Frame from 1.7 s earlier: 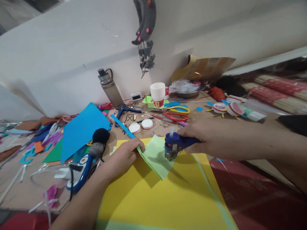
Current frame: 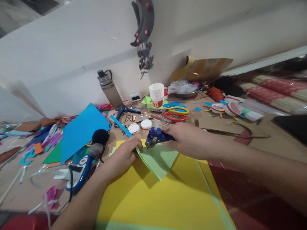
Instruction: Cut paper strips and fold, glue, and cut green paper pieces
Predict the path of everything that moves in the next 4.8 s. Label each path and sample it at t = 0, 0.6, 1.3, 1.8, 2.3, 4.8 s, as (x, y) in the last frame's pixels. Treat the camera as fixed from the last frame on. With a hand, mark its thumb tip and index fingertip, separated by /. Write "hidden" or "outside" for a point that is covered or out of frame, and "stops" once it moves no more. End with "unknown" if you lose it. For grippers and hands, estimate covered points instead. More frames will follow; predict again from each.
blue hot glue gun: (155, 136) (159, 138) (164, 128) (161, 131) (164, 133) hidden
folded light green paper: (160, 159) (160, 159) (160, 158) (160, 158) (160, 158) (150, 147)
left hand: (133, 152)/(140, 152) (133, 153)/(141, 152) (133, 153)/(141, 153) (133, 153)/(141, 153) (134, 153)/(141, 153) (141, 146)/(135, 144)
right hand: (164, 142)/(161, 141) (167, 144)/(166, 144) (166, 133)/(171, 134) (166, 137)/(168, 137) (172, 138)/(173, 137) unknown

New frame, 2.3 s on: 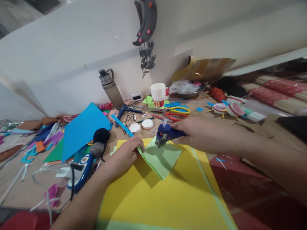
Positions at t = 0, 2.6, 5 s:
blue hot glue gun: (166, 133) hidden (227, 126)
folded light green paper: (162, 157) (151, 146) (160, 119)
left hand: (135, 152)/(142, 152) (142, 146)/(137, 143) (163, 134)/(158, 129)

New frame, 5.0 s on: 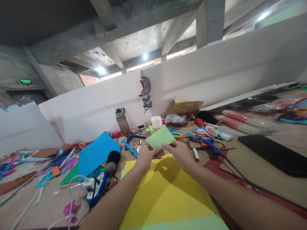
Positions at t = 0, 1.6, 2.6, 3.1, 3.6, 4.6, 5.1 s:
folded light green paper: (161, 138) (156, 147) (165, 161) (161, 155) (160, 154) (158, 146) (158, 148)
left hand: (163, 148)/(160, 146) (151, 145)/(151, 146) (157, 147)/(161, 152) (152, 143)/(156, 146) (153, 145)/(153, 149) (157, 148)/(157, 148) (152, 143)/(155, 145)
right hand: (163, 143)/(164, 146) (162, 144)/(162, 143) (162, 145)/(168, 150) (160, 150)/(160, 152) (158, 155)/(158, 154) (161, 150)/(165, 154) (160, 150)/(162, 151)

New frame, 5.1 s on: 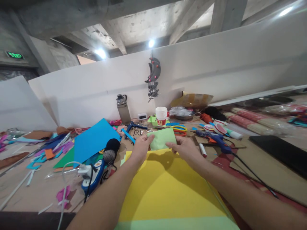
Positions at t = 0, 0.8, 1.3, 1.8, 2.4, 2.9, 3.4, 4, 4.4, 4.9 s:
left hand: (157, 133)/(159, 135) (165, 142)/(163, 139) (162, 141)/(161, 139) (164, 143)/(161, 142) (160, 140)/(160, 143) (162, 140)/(161, 141) (157, 135)/(159, 137) (157, 134)/(161, 134) (154, 132)/(160, 134) (154, 133)/(160, 134)
right hand: (166, 141)/(167, 143) (165, 139)/(166, 138) (168, 138)/(172, 145) (165, 143)/(168, 144) (167, 140)/(171, 145) (165, 141)/(165, 141) (173, 134)/(173, 129) (173, 138)/(169, 129) (172, 139)/(167, 130) (171, 140)/(164, 132)

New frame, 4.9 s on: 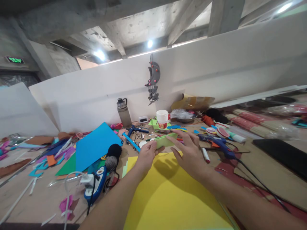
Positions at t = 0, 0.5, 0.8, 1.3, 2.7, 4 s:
folded light green paper: (166, 141) (167, 142) (167, 141) (167, 144) (163, 153) (167, 152)
left hand: (157, 140)/(163, 140) (160, 143)/(167, 142) (163, 145)/(166, 142) (162, 144)/(163, 142) (160, 148)/(157, 139) (171, 159)/(169, 159)
right hand: (174, 146)/(167, 138) (174, 143)/(174, 141) (175, 145)/(174, 145) (174, 143)/(174, 138) (173, 154)/(175, 157) (170, 153)/(179, 160)

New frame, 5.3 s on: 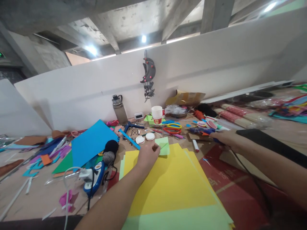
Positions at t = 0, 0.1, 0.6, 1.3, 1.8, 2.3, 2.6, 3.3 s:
blue hot glue gun: (207, 128) (208, 128) (181, 111) (185, 128) (182, 133) stops
left hand: (158, 147)/(159, 150) (158, 147)/(159, 149) (158, 148)/(159, 150) (168, 155)/(165, 152) (167, 156)/(166, 152) (166, 155)/(165, 152) (166, 155)/(166, 153) (160, 149)/(161, 151)

